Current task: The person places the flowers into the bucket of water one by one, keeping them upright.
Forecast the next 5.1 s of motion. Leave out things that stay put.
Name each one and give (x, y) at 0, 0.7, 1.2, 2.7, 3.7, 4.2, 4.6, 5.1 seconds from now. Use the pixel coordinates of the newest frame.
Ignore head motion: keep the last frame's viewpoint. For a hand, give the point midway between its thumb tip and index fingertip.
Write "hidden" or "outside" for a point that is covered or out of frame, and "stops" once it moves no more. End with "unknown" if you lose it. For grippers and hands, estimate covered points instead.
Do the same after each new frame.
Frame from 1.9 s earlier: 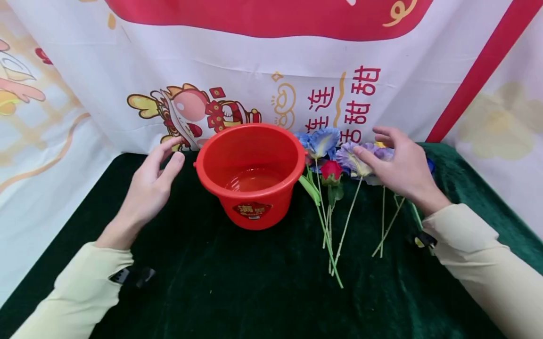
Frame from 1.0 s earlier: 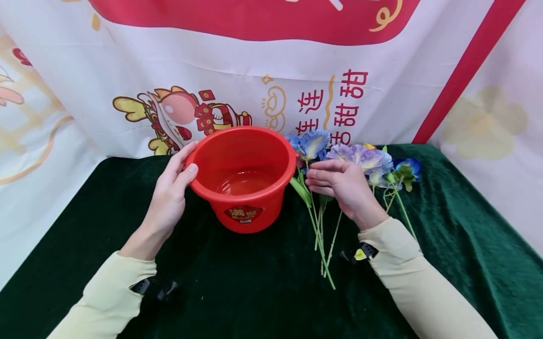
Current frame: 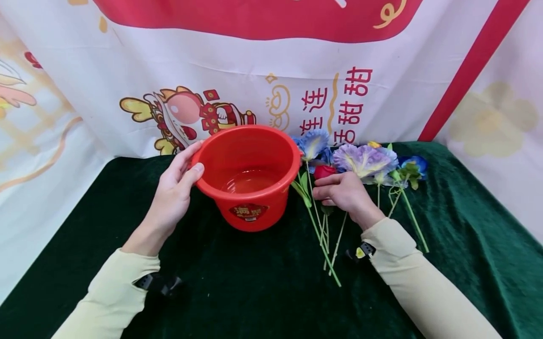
blue iris flower: (311, 151) (317, 138) (322, 127) (332, 107) (282, 81) (239, 97) (231, 110) (217, 119)
right hand: (309, 188) (309, 178) (314, 166) (316, 132) (268, 117) (249, 142) (245, 157) (237, 152)

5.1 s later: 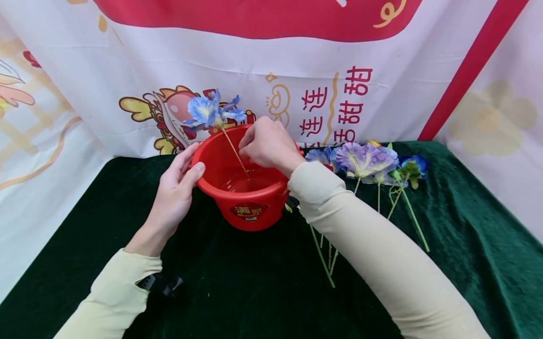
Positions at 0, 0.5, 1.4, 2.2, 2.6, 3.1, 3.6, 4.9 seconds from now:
right hand: (237, 152) (262, 123) (316, 156) (307, 171) (303, 182) (304, 191) (299, 199) (298, 193)

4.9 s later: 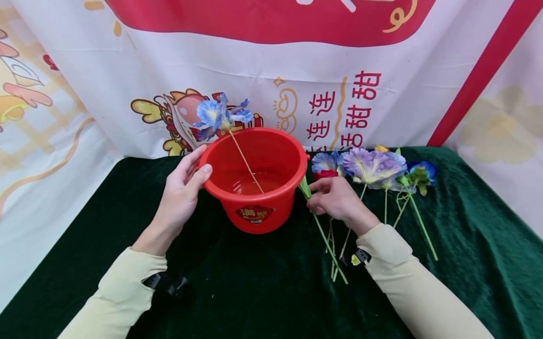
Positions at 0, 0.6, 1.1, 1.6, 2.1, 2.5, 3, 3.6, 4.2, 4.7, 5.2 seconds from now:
pink tulip: (310, 200) (313, 174) (316, 166) (317, 155) (298, 130) (270, 118) (247, 113) (240, 109) (234, 108) (246, 136) (245, 147)
right hand: (303, 196) (308, 174) (312, 167) (314, 155) (292, 129) (265, 116) (241, 111) (236, 105) (230, 108) (242, 135) (244, 147)

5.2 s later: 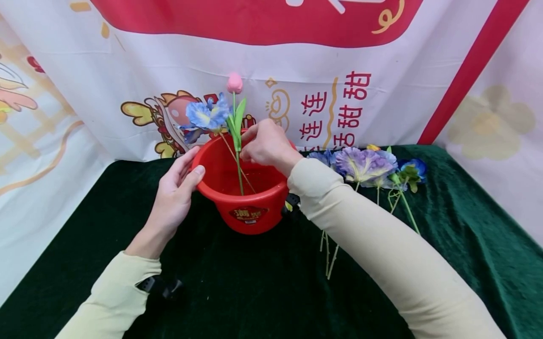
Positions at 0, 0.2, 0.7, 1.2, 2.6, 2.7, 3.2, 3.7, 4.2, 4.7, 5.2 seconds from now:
red rose: (318, 184) (318, 184) (318, 184) (318, 184) (318, 184) (318, 184) (319, 187) (315, 189) (317, 174) (319, 167) (315, 164)
right hand: (236, 148) (237, 148) (251, 125) (313, 145) (318, 201) (316, 201) (315, 205) (309, 206) (311, 192) (314, 185) (316, 179)

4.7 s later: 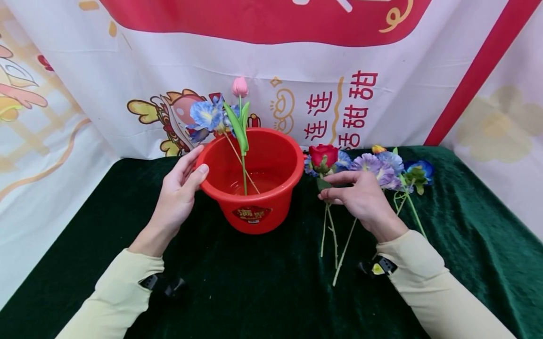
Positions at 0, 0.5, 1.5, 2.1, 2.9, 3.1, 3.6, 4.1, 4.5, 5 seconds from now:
red rose: (323, 168) (320, 165) (318, 147) (288, 90) (260, 88) (257, 98) (258, 110) (260, 120) stops
right hand: (318, 186) (320, 180) (319, 159) (289, 107) (257, 103) (254, 116) (255, 129) (261, 131) (288, 122) (327, 153)

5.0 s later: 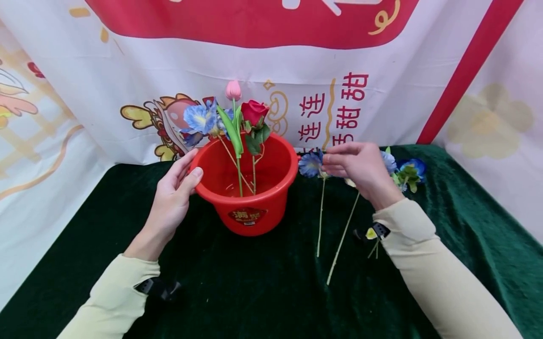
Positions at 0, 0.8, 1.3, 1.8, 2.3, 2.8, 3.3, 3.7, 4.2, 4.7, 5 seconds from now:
blue iris flower: (317, 167) (317, 167) (317, 167) (317, 167) (324, 167) (324, 166) (323, 160) (322, 152) (314, 115) (289, 89) (279, 89)
right hand: (321, 153) (322, 189) (321, 192) (319, 192) (320, 191) (320, 189) (320, 181) (318, 171) (312, 137) (285, 109) (273, 110)

